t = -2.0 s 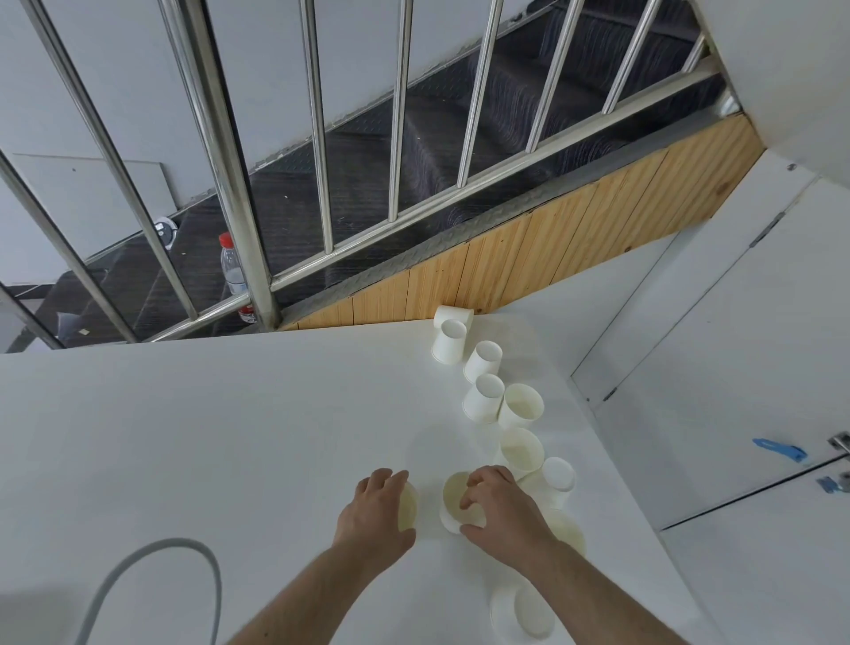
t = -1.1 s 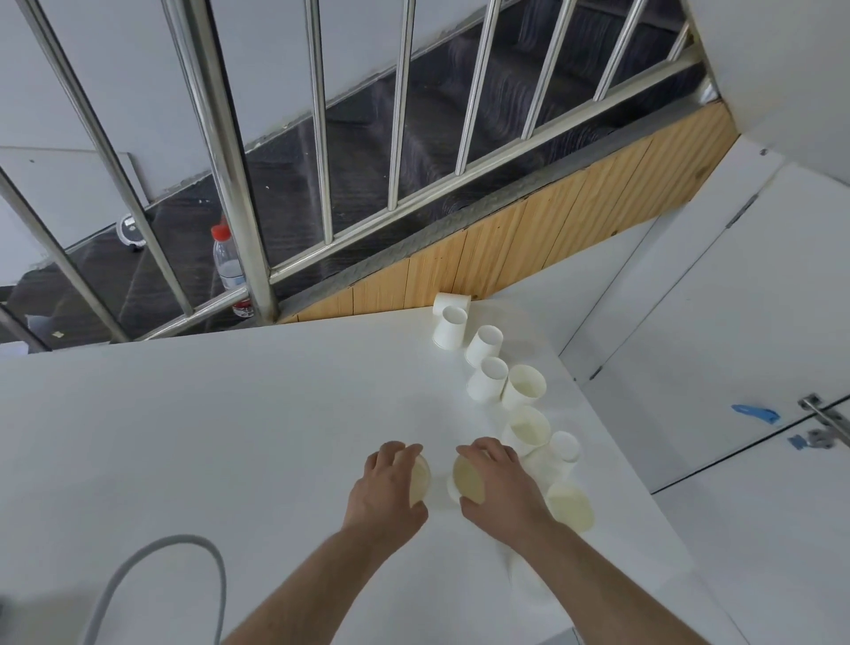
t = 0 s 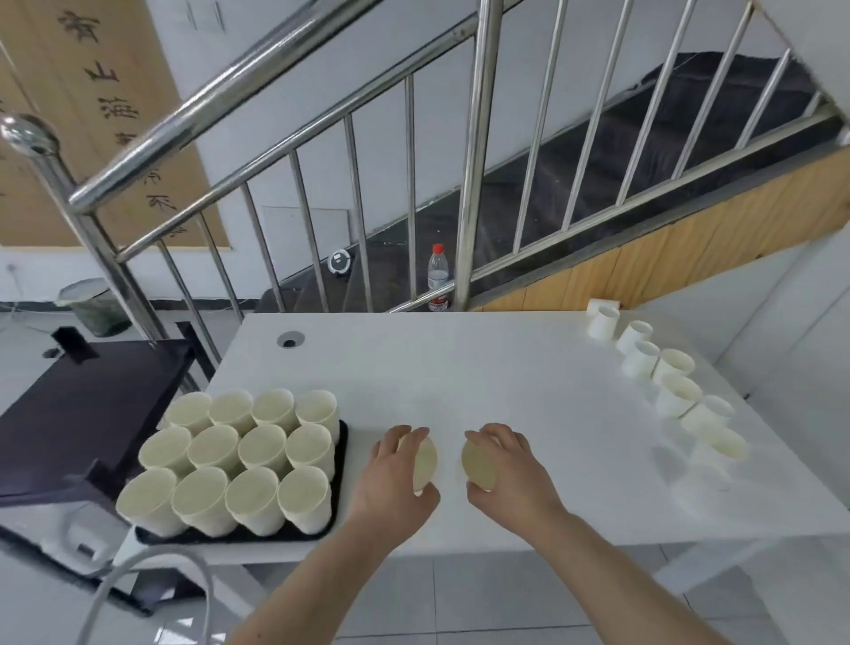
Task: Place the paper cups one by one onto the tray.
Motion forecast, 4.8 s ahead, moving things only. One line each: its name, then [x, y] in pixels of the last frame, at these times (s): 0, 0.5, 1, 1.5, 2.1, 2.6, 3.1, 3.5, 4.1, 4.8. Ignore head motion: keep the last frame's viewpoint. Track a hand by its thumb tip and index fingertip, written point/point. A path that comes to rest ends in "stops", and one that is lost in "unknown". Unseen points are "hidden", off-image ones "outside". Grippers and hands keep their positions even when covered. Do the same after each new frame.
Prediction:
white paper cup: [420, 463] [197, 419] [163, 392] [183, 403] [192, 408] [188, 409] [188, 409] hidden hidden hidden
white paper cup: [477, 463] [271, 418] [212, 388] [215, 401] [225, 407] [231, 409] [231, 409] [231, 409] hidden hidden
left hand: [427, 477]/[425, 420] [206, 428]/[193, 382] [164, 396]/[158, 357] [186, 405]/[183, 371] [192, 410]/[193, 380] [206, 402]/[210, 372] [348, 427]/[352, 394] [491, 442]/[493, 410] [555, 377]/[554, 355] [567, 344]/[561, 325]
right hand: [469, 476]/[465, 424] [262, 429]/[267, 382] [196, 399]/[205, 358] [200, 410]/[218, 372] [212, 414]/[230, 386] [222, 409]/[237, 378] [393, 435]/[400, 399] [537, 467]/[538, 432] [595, 405]/[595, 383] [598, 332]/[601, 316]

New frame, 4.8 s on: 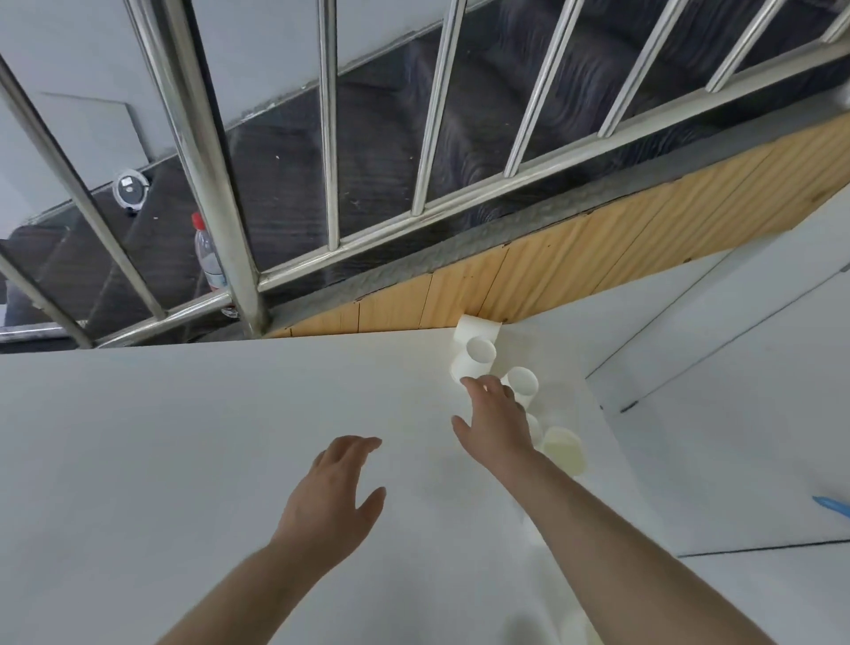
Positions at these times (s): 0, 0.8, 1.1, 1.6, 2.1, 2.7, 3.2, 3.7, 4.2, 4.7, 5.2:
white paper cup: [473, 360] [425, 379] [410, 397] [374, 417] [372, 416] [366, 414] [358, 425] [342, 432] [235, 490] outside outside
white paper cup: [477, 330] [477, 330] [477, 330] [477, 330] [473, 331] [437, 337] [414, 401] [400, 408] [316, 463] outside outside
left hand: [384, 476]/[381, 428] [432, 404]/[394, 350] [419, 410]/[397, 356] [380, 425]/[379, 372] [384, 426]/[379, 370] [378, 423]/[374, 372] [371, 441]/[367, 382] [349, 445]/[344, 389] [236, 512]/[220, 430] outside unknown
right hand: [455, 411]/[465, 375] [442, 353]/[437, 344] [428, 375]/[414, 377] [464, 355]/[469, 351] [473, 342]/[495, 336] [439, 356]/[442, 357] [419, 421]/[422, 398] [406, 425]/[383, 384] [316, 485]/[302, 419] outside/[44, 636] outside

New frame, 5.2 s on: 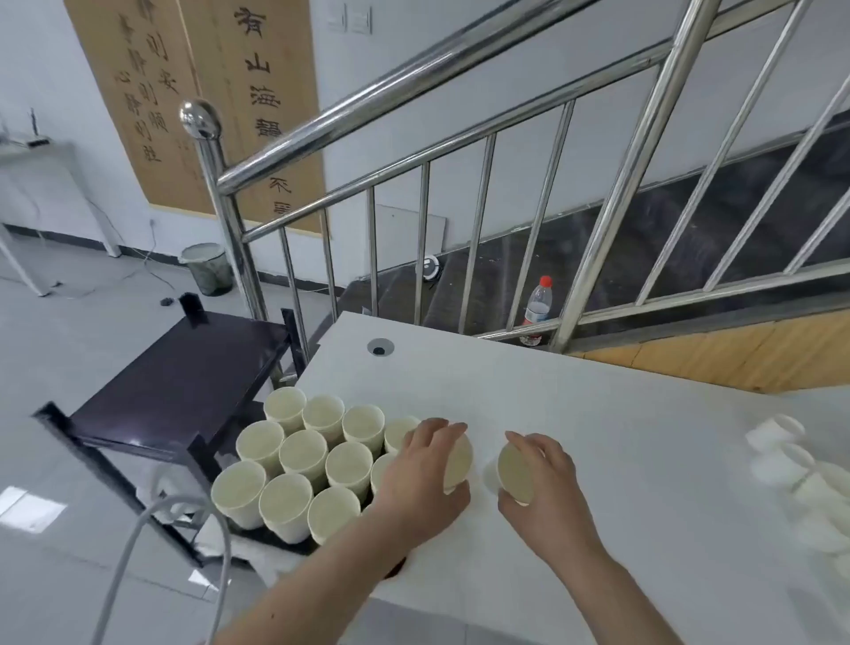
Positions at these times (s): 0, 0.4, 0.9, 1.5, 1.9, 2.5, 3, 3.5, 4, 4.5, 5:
white paper cup: [454, 461] [321, 490] [236, 469] [245, 485] [246, 491] [232, 488] [232, 488] hidden hidden hidden hidden
white paper cup: [513, 472] [391, 505] [268, 479] [265, 494] [267, 498] [276, 516] [276, 516] hidden hidden hidden hidden
white paper cup: [782, 465] [782, 465] [782, 465] [782, 465] [782, 465] [782, 465] [782, 465] [782, 465] [782, 465] [782, 465] [780, 448]
left hand: [464, 474]/[463, 413] [327, 508]/[329, 443] [232, 479]/[245, 421] [243, 496]/[255, 444] [239, 493]/[252, 447] [314, 470]/[323, 428] [539, 574]/[542, 524] [785, 635]/[784, 584] outside/[839, 494] [825, 480]/[802, 448] [787, 472]/[752, 435]
right hand: [504, 488]/[507, 429] [387, 518]/[388, 451] [273, 495]/[279, 436] [265, 512]/[282, 464] [272, 509]/[283, 469] [320, 490]/[333, 443] [548, 590]/[562, 538] outside/[813, 627] outside [822, 472]/[819, 444] [776, 442]/[769, 422]

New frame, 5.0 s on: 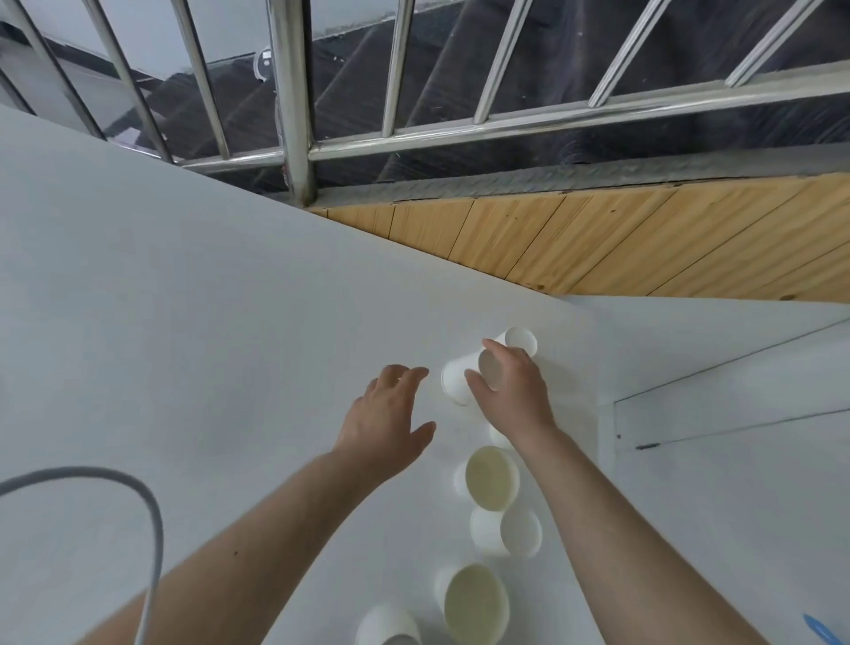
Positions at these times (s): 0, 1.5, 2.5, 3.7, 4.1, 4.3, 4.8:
white paper cup: [467, 376] [314, 393] [314, 393] [183, 423] outside outside outside
white paper cup: [517, 344] [439, 361] [418, 407] [281, 476] [50, 614] outside outside
left hand: [436, 414]/[424, 357] [417, 404]/[382, 320] [385, 427]/[380, 355] [164, 455]/[206, 371] outside outside outside
right hand: [469, 367]/[485, 337] [469, 347]/[455, 338] [446, 416]/[429, 410] [269, 491]/[305, 412] [64, 616]/[116, 506] outside outside

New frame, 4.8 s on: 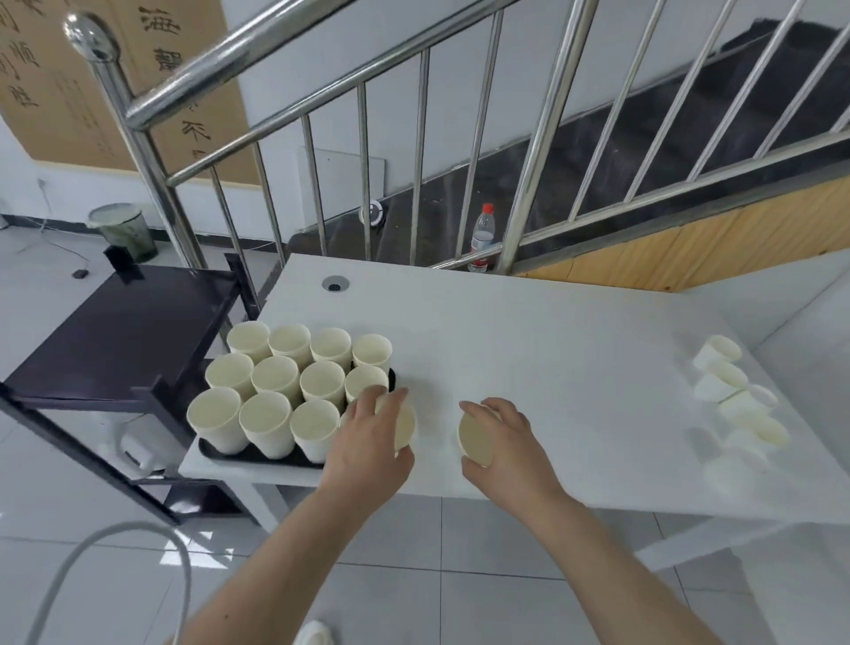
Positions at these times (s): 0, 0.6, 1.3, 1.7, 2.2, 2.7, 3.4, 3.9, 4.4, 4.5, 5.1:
white paper cup: [400, 424] [312, 415] [321, 425] [322, 423] [312, 424] stops
white paper cup: [475, 436] [354, 411] [358, 430] [358, 429] [360, 432] stops
white paper cup: [720, 383] [720, 383] [720, 383] [720, 383] [720, 383] [720, 383] [720, 383] [720, 383] [693, 369] [693, 367] [651, 364]
left hand: [404, 438]/[403, 380] [305, 417]/[319, 367] [320, 430]/[325, 393] [320, 430]/[322, 393] [408, 396]/[408, 360] [584, 443]/[583, 401] [644, 370]/[643, 345] [644, 360]/[638, 339] [654, 360]/[646, 340] [655, 359]/[646, 339] [637, 366]/[629, 337]
right hand: [468, 452]/[462, 397] [350, 417]/[343, 371] [356, 436]/[356, 400] [363, 436]/[356, 405] [437, 404]/[443, 363] [643, 453]/[655, 413] [697, 404]/[711, 384] [706, 378]/[726, 360] [690, 376]/[700, 371] [685, 374]/[696, 370] [645, 369]/[652, 336]

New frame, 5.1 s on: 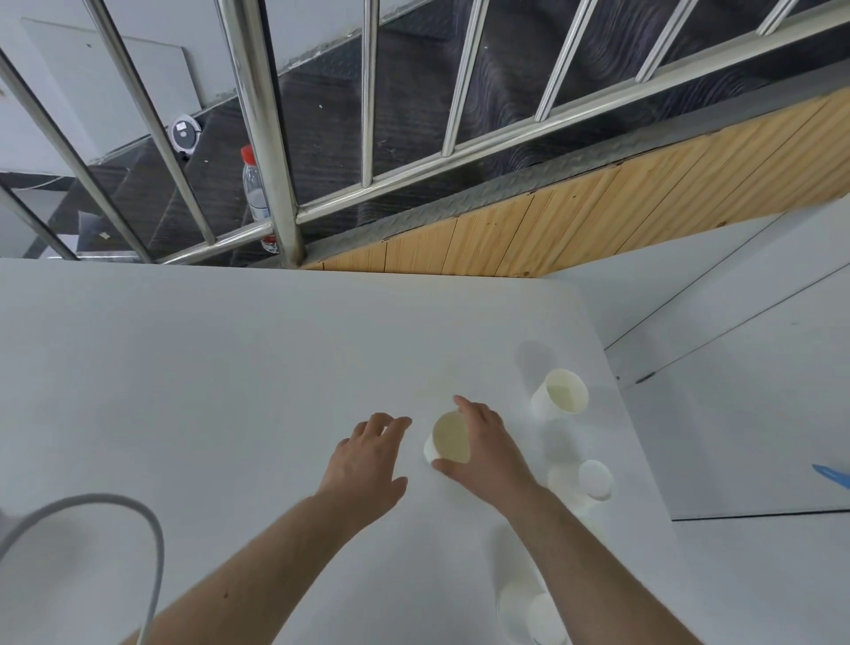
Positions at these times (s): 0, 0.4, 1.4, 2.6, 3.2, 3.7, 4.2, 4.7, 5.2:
white paper cup: [449, 439] [439, 444] [398, 446] outside outside outside outside outside outside
white paper cup: [559, 396] [559, 396] [506, 403] outside outside outside outside outside outside
left hand: [408, 466]/[410, 407] [423, 466]/[422, 405] [401, 460]/[409, 407] outside/[106, 633] outside outside outside outside outside
right hand: [432, 456]/[457, 391] [448, 464]/[464, 386] [500, 415]/[503, 375] outside/[233, 611] outside outside outside outside outside

